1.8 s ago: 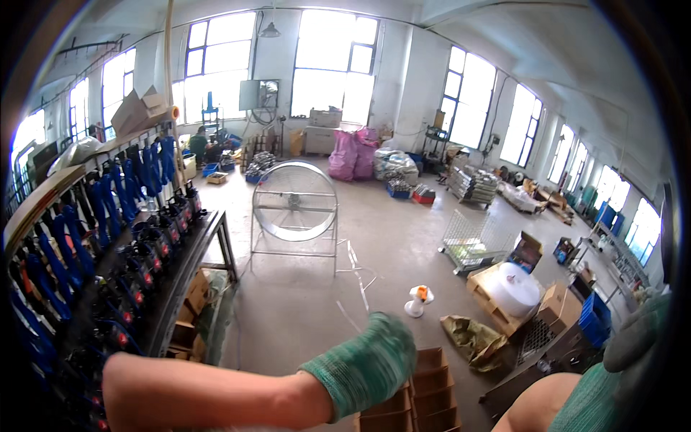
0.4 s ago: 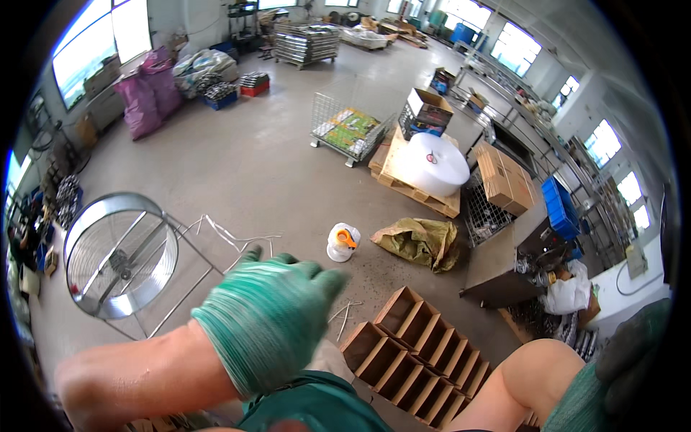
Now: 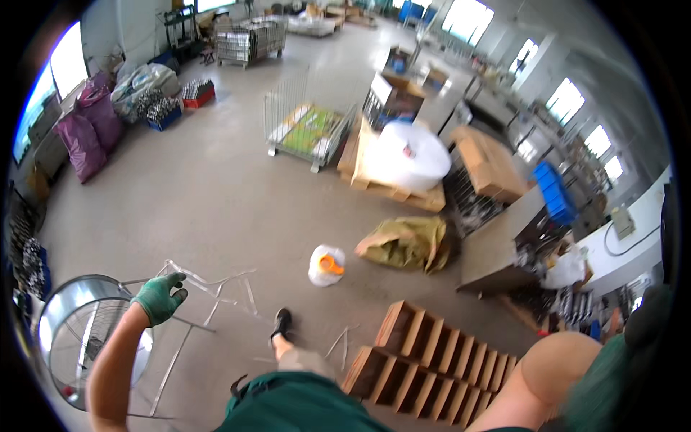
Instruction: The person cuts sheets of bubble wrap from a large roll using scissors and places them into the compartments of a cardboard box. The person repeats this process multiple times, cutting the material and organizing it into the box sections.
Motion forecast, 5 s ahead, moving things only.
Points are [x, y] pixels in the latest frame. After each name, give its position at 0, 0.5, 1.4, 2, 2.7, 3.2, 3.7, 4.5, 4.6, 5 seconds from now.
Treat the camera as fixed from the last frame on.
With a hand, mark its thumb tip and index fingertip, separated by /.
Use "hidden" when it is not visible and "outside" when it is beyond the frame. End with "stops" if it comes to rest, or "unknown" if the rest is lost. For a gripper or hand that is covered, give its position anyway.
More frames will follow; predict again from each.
red-handled scissors: [408, 150] [408, 150] [408, 150] [421, 157] [376, 160] [372, 162] [364, 165] [412, 179] [412, 179] [413, 174]
left hand: [184, 292]/[183, 278] [183, 284]/[182, 286] [377, 156]/[377, 148] [386, 170]/[390, 170] [363, 162]/[364, 159] [354, 159]/[360, 160] [391, 167]/[399, 171] [392, 173]/[393, 177] [392, 175]/[395, 179] [398, 175]/[402, 172]
right hand: [625, 318]/[644, 304] [469, 90]/[468, 74] [421, 156]/[423, 155] [420, 162]/[422, 160] [382, 163]/[378, 159] [378, 164]/[378, 162] [374, 166]/[373, 166] [409, 178]/[407, 182] stops

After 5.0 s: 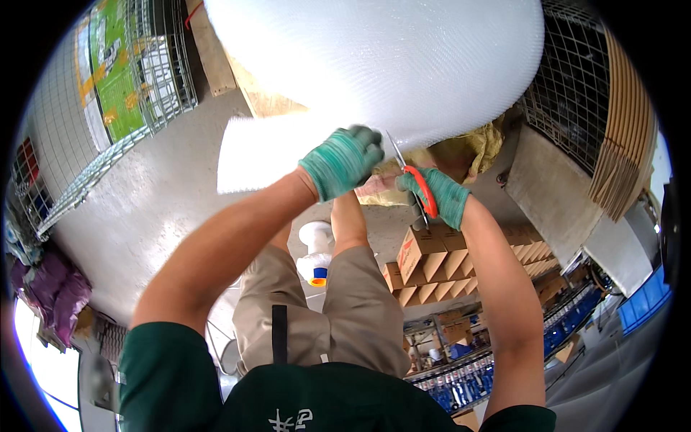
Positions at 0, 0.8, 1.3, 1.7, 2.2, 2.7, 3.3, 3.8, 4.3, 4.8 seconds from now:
red-handled scissors: [411, 178] [410, 184] [394, 186] [381, 168] [371, 185] [359, 162] [354, 164] [357, 170] [353, 169] [352, 167]
stack of bubble wrap sheets: [283, 151] [315, 186] [311, 193] [310, 195] [305, 198] [305, 197] [297, 201] [293, 205] [285, 203] [283, 208]
left hand: [365, 174]/[376, 152] [380, 180]/[375, 149] [376, 184]/[370, 152] [375, 184]/[370, 155] [366, 188]/[359, 159] [363, 186]/[359, 160] [355, 194]/[354, 167] [351, 201]/[346, 173] [341, 202]/[339, 174] [338, 209]/[338, 183]
right hand: [398, 179]/[400, 189] [405, 189]/[419, 200] [394, 185]/[399, 195] [374, 158]/[395, 180] [367, 169]/[396, 195] [353, 152]/[379, 171] [347, 150]/[375, 172] [355, 158]/[374, 176] [347, 157]/[368, 172] [346, 158]/[364, 169]

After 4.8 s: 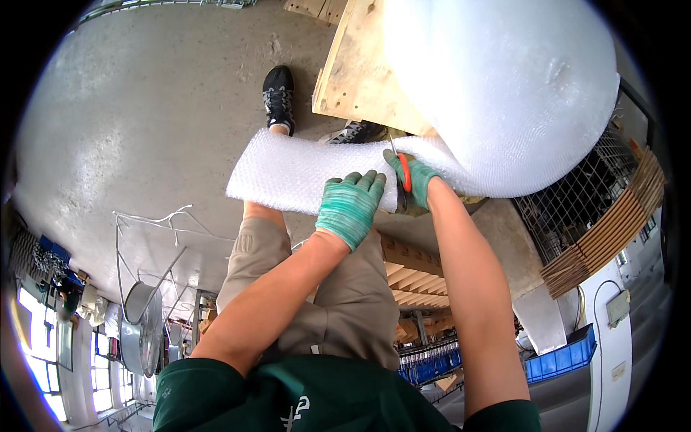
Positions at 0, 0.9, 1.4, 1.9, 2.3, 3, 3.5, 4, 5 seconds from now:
red-handled scissors: [402, 171] [425, 168] [383, 201] [300, 171] [309, 200] [317, 206] [372, 226] [424, 247] [458, 216]
stack of bubble wrap sheets: [303, 173] [387, 58] [377, 81] [378, 84] [422, 93] [410, 104] [353, 150] [347, 158] [349, 165]
left hand: [366, 202]/[380, 178] [400, 158]/[412, 144] [380, 74]/[398, 60] [412, 61]/[405, 36] [438, 135]/[425, 108] [434, 161]/[423, 129] [407, 199]/[435, 154] [399, 182]/[435, 159] [395, 185]/[435, 166]
right hand: [388, 156]/[390, 171] [446, 155]/[445, 155] [386, 184]/[404, 180] [306, 153]/[337, 153] [316, 179]/[334, 180] [314, 185]/[337, 180] [312, 172]/[306, 162] [422, 236]/[409, 238] [446, 213]/[443, 223]

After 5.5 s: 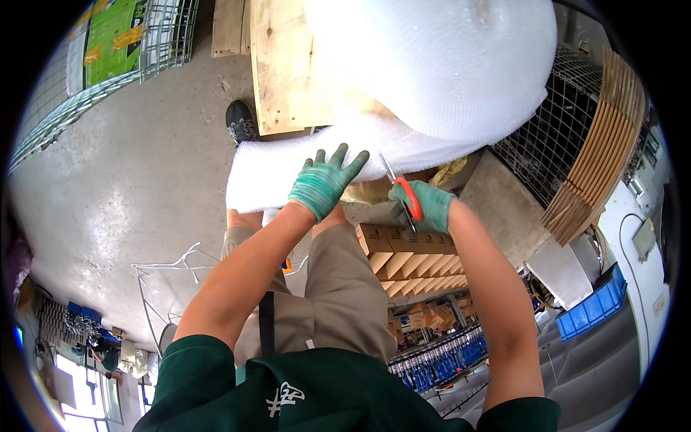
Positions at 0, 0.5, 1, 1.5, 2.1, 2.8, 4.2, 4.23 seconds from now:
red-handled scissors: [403, 192] [397, 170] [390, 180] [385, 175] [383, 163] [372, 167] [350, 159] [353, 161]
stack of bubble wrap sheets: [286, 171] [286, 173] [282, 176] [276, 175] [277, 176] [266, 169] [251, 172] [251, 172]
left hand: [337, 177]/[364, 153] [338, 179]/[365, 153] [329, 181]/[349, 153] [324, 180]/[343, 154] [326, 184]/[346, 156] [308, 185]/[329, 156] [284, 190]/[300, 159] [282, 190]/[297, 159]
right hand: [391, 194]/[391, 201] [382, 163]/[383, 177] [374, 178]/[378, 188] [372, 164]/[371, 182] [366, 154]/[367, 168] [348, 151]/[356, 171] [330, 147]/[338, 166] [330, 149]/[338, 168]

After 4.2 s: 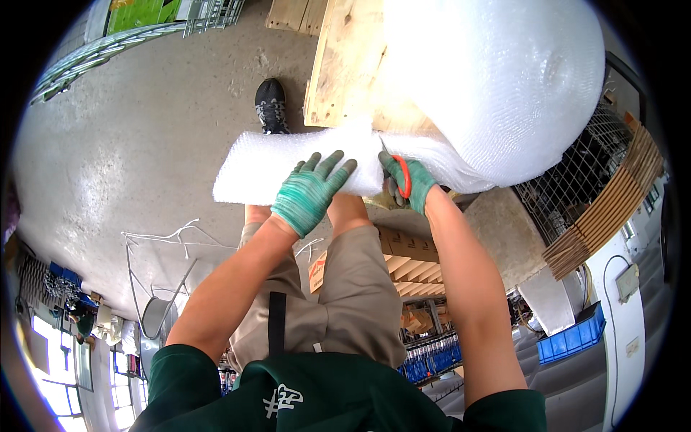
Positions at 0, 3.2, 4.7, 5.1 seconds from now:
red-handled scissors: [398, 173] outside hidden hidden
stack of bubble wrap sheets: [294, 164] [272, 412] [378, 377] [402, 368]
left hand: [323, 190]/[348, 161] [263, 417]/[278, 408] [373, 379]/[382, 377] [397, 371]/[406, 368]
right hand: [379, 157]/[381, 176] [260, 409]/[264, 411] [370, 378]/[373, 374] [396, 369]/[397, 365]

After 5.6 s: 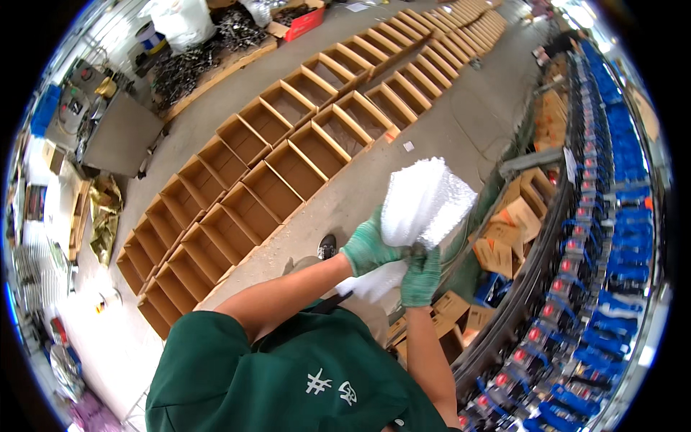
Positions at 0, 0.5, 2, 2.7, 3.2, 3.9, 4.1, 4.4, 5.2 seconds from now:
stack of bubble wrap sheets: [410, 207] [342, 114] [299, 182] [297, 169] [313, 162] [318, 161] [318, 161] [300, 180] [300, 194]
single bubble wrap sheet: [451, 211] [384, 103] [271, 114] [266, 137] hidden hidden hidden hidden hidden
single bubble wrap sheet: hidden hidden hidden hidden hidden hidden [317, 149] [339, 129] [331, 157]
left hand: [410, 248]/[391, 200] [356, 129]/[342, 122] [300, 187]/[303, 195] [301, 170]/[302, 177] [321, 158]/[317, 164] [328, 159]/[320, 165] [328, 161]/[319, 165] [295, 194]/[294, 196] [294, 207]/[297, 209]
right hand: [413, 246]/[418, 237] [392, 121]/[382, 118] [268, 133]/[268, 130] [281, 136]/[279, 131] [332, 162]/[331, 154] [335, 155]/[331, 153] [335, 155]/[330, 150] [348, 129]/[346, 126] [336, 163]/[332, 156]

